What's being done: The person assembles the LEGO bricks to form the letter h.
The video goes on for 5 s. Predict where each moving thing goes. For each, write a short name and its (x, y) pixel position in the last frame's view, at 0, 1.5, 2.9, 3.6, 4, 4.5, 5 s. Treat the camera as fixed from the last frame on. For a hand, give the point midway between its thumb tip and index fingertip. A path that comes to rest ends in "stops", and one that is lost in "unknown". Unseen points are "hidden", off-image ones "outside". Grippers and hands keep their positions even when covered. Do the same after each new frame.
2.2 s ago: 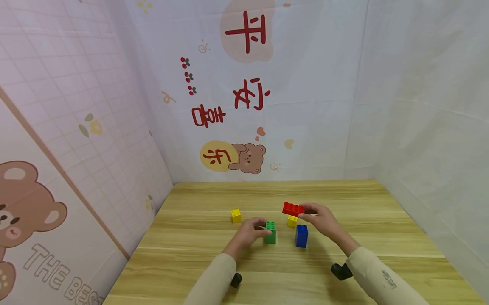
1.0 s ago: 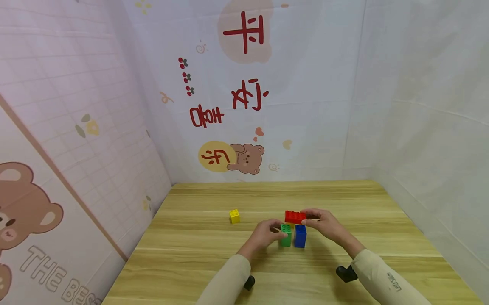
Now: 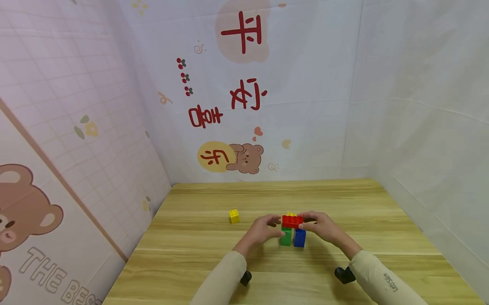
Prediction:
right hand: (299, 223) (298, 226) (299, 226) (299, 227) (299, 227) (300, 226) (303, 233)

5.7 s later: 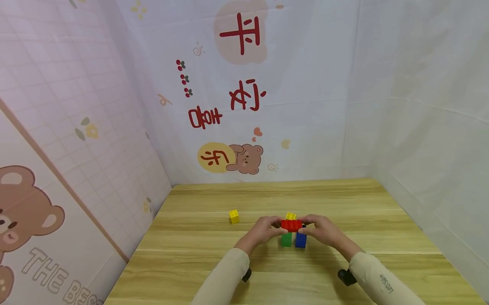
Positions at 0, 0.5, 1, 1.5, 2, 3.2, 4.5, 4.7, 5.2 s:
long red brick: (291, 225) (291, 226) (291, 226) (284, 226) (272, 226) stops
green brick stack: (287, 239) (287, 239) (286, 239) (279, 239) (267, 239) stops
blue brick stack: (301, 239) (301, 239) (300, 238) (294, 238) (281, 238) stops
left hand: (289, 229) (289, 230) (289, 230) (282, 230) (269, 231) (260, 234) (229, 213) stops
right hand: (298, 228) (297, 228) (298, 229) (291, 229) (278, 230) (280, 226) stops

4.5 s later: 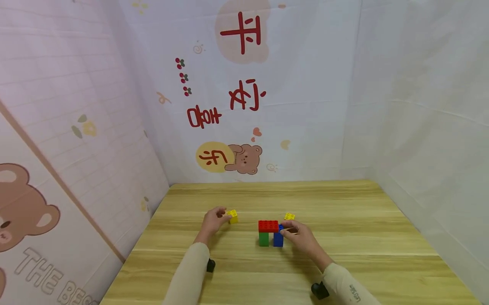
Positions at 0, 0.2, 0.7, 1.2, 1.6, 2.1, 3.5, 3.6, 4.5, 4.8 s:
small yellow brick: (232, 216) (232, 216) (233, 215) (233, 215) (234, 210) (240, 208) (261, 221) stops
left hand: (228, 214) (230, 215) (230, 216) (231, 215) (232, 211) (239, 208) (261, 221) stops

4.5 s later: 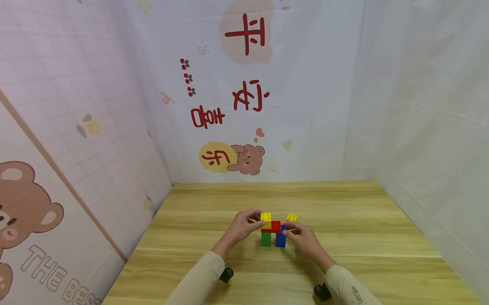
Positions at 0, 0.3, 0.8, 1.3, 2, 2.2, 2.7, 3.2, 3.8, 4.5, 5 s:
small yellow brick: (292, 219) (292, 219) (292, 219) (292, 219) (291, 219) (292, 220) (285, 207) (275, 203) (268, 207) (266, 209) (265, 210)
right hand: (283, 231) (283, 231) (284, 229) (304, 219) (295, 221) (295, 221) (287, 207) (276, 202) (269, 207) (266, 211) (266, 212)

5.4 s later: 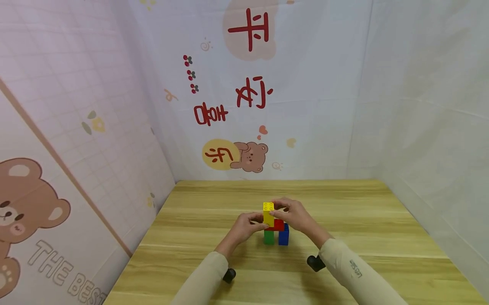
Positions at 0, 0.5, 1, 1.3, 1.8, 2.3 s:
right hand: (269, 210) (272, 210) (290, 219) (287, 228) stops

